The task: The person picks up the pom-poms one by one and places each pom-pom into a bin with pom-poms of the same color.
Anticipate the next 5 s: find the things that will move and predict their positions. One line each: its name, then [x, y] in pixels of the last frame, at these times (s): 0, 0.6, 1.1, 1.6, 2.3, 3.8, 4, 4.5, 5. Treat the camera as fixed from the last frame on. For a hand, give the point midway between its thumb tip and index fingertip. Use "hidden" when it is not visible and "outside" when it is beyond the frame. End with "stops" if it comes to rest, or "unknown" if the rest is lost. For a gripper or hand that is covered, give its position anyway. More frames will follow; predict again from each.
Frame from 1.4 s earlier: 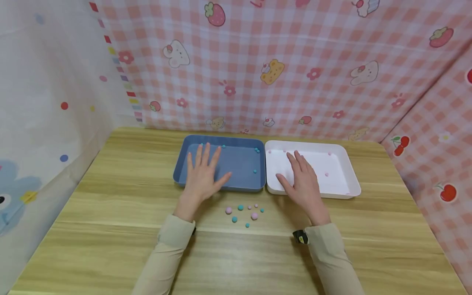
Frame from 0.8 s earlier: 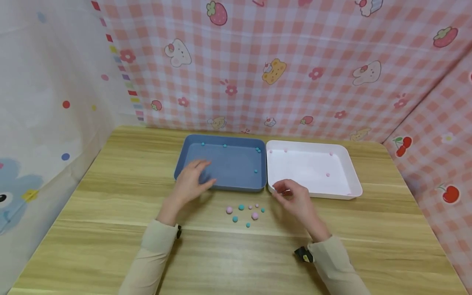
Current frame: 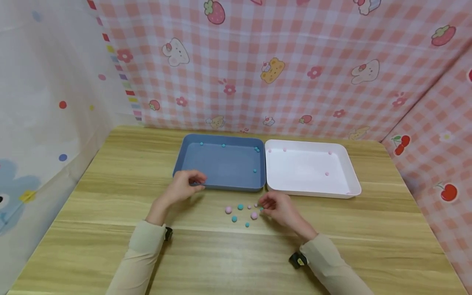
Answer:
small teal pom-pom: [262, 210] [261, 211] [261, 211] [261, 204] [254, 186] hidden hidden hidden [193, 148]
right hand: [259, 205] [258, 209] [259, 209] [257, 202] [251, 184] [230, 154] [229, 151] [227, 145] [230, 147]

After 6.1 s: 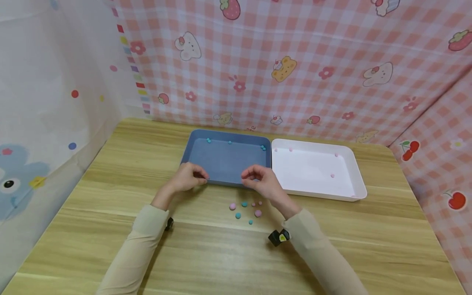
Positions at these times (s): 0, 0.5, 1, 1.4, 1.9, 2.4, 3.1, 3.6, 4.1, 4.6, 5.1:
large teal pom-pom: [244, 204] [244, 204] [244, 204] [244, 204] [243, 202] [243, 205] [243, 190] [245, 171] [244, 165] [244, 156] [239, 144]
right hand: [241, 178] [241, 191] [240, 201] [240, 203] [238, 201] [239, 203] [240, 187] [242, 170] [241, 164] [241, 155] [237, 143]

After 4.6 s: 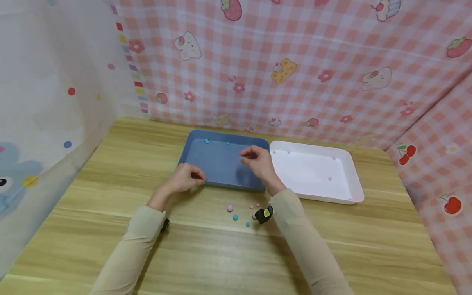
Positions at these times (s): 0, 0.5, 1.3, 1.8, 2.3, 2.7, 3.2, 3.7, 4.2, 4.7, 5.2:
large teal pom-pom: [243, 157] [238, 146] [241, 183] stops
medium teal pom-pom: [235, 217] [235, 217] [235, 217] [235, 217] [235, 217] [235, 217] [235, 217] [235, 217] [234, 218] [237, 210] [243, 186]
right hand: [239, 156] [236, 145] [238, 142] [243, 150] [242, 172] [238, 191] [231, 208] [230, 215] [232, 216] [235, 208] [241, 185]

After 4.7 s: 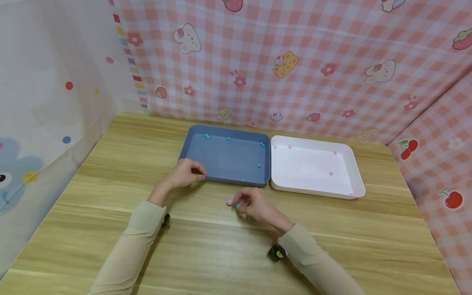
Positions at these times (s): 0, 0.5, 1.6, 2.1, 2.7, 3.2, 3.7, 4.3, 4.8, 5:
medium teal pom-pom: [239, 206] [245, 182] [242, 155] [242, 150] [220, 172] stops
right hand: [236, 204] [242, 180] [240, 155] [241, 149] [241, 144] [253, 145] [255, 165] [248, 201] [244, 216] [243, 218]

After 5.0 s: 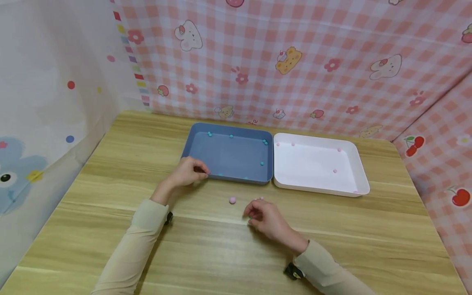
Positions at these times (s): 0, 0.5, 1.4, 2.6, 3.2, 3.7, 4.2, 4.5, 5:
small teal pom-pom: [251, 217] [251, 218] [250, 213] [251, 166] hidden hidden hidden hidden [242, 177]
right hand: [246, 216] [247, 215] [246, 211] [247, 163] [243, 154] [242, 144] [241, 139] [240, 137] [243, 135]

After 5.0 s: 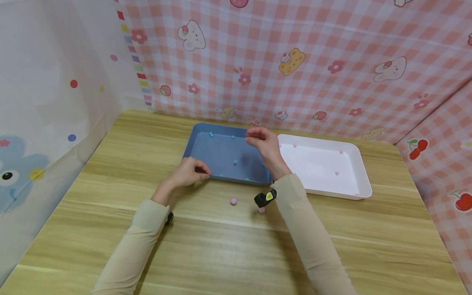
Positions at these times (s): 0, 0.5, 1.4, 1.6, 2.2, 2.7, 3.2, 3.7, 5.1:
large pink pom-pom: [234, 201] [234, 201] [234, 201] [234, 201] [234, 201] [234, 201] [235, 202] [239, 202] [294, 164]
left hand: [210, 174] [211, 175] [223, 176] [230, 183] [241, 193] [240, 198] [237, 199] [241, 200] [293, 164]
right hand: [245, 136] [261, 145] [308, 160] [316, 166] [331, 180] [331, 188] stops

